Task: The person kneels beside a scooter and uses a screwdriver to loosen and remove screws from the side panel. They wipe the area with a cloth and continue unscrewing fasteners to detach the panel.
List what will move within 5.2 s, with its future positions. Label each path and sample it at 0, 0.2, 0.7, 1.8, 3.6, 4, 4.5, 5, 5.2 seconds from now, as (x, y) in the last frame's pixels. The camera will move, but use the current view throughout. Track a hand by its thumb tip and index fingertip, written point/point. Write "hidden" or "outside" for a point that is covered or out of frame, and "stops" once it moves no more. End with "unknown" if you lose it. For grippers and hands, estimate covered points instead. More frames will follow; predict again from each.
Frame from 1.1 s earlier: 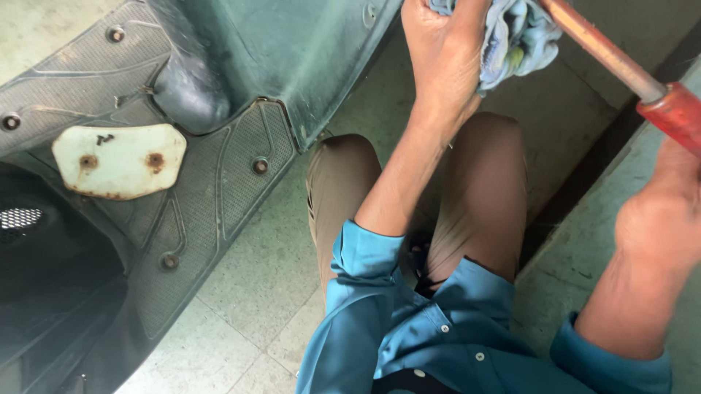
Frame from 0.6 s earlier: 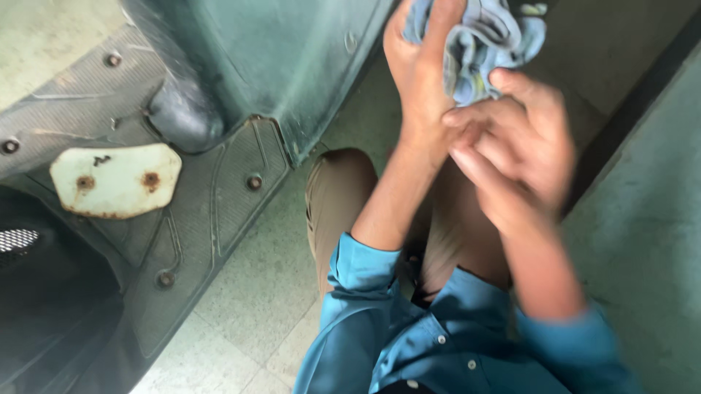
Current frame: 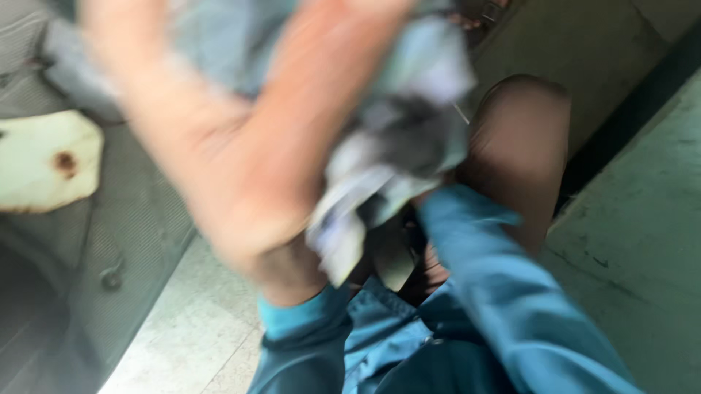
blue-grey cloth rag: (378, 131) (371, 87) (405, 78) (428, 61) (525, 24) (535, 42) (488, 49) (464, 53) (473, 55)
red T-handle screwdriver: hidden hidden hidden (535, 130) (685, 7) (661, 48) (623, 57) (575, 94) (587, 88)
left hand: (410, 69)/(400, 70) (397, 11)/outside outside outside outside outside outside outside outside
right hand: (447, 62)/(438, 42) (427, 56)/(416, 44) (426, 58)/(407, 41) (547, 192)/(567, 121) outside outside outside (655, 197)/(678, 139) (673, 186)/outside

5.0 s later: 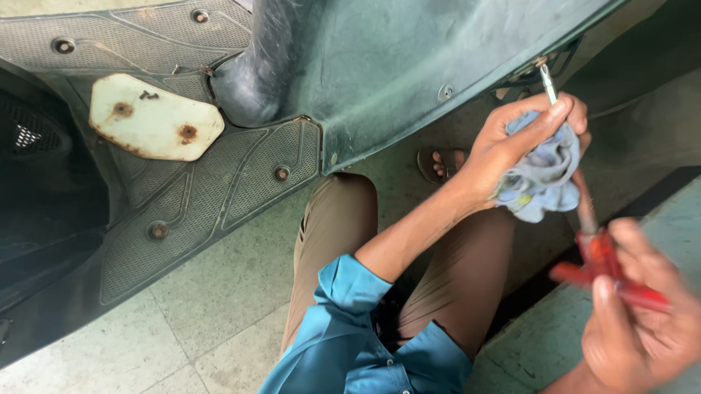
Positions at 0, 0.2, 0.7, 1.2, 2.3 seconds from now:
red T-handle screwdriver: (585, 208) (590, 208) (597, 215) (611, 209) (623, 216)
left hand: (556, 108)/(568, 141) (559, 103)/(570, 140) (559, 104)/(571, 140) (554, 97)/(564, 128) (563, 96)/(583, 109)
right hand: (615, 280)/(626, 251) (624, 278)/(643, 257) (612, 282)/(642, 248) (700, 297)/(658, 235) (671, 284)/(610, 232)

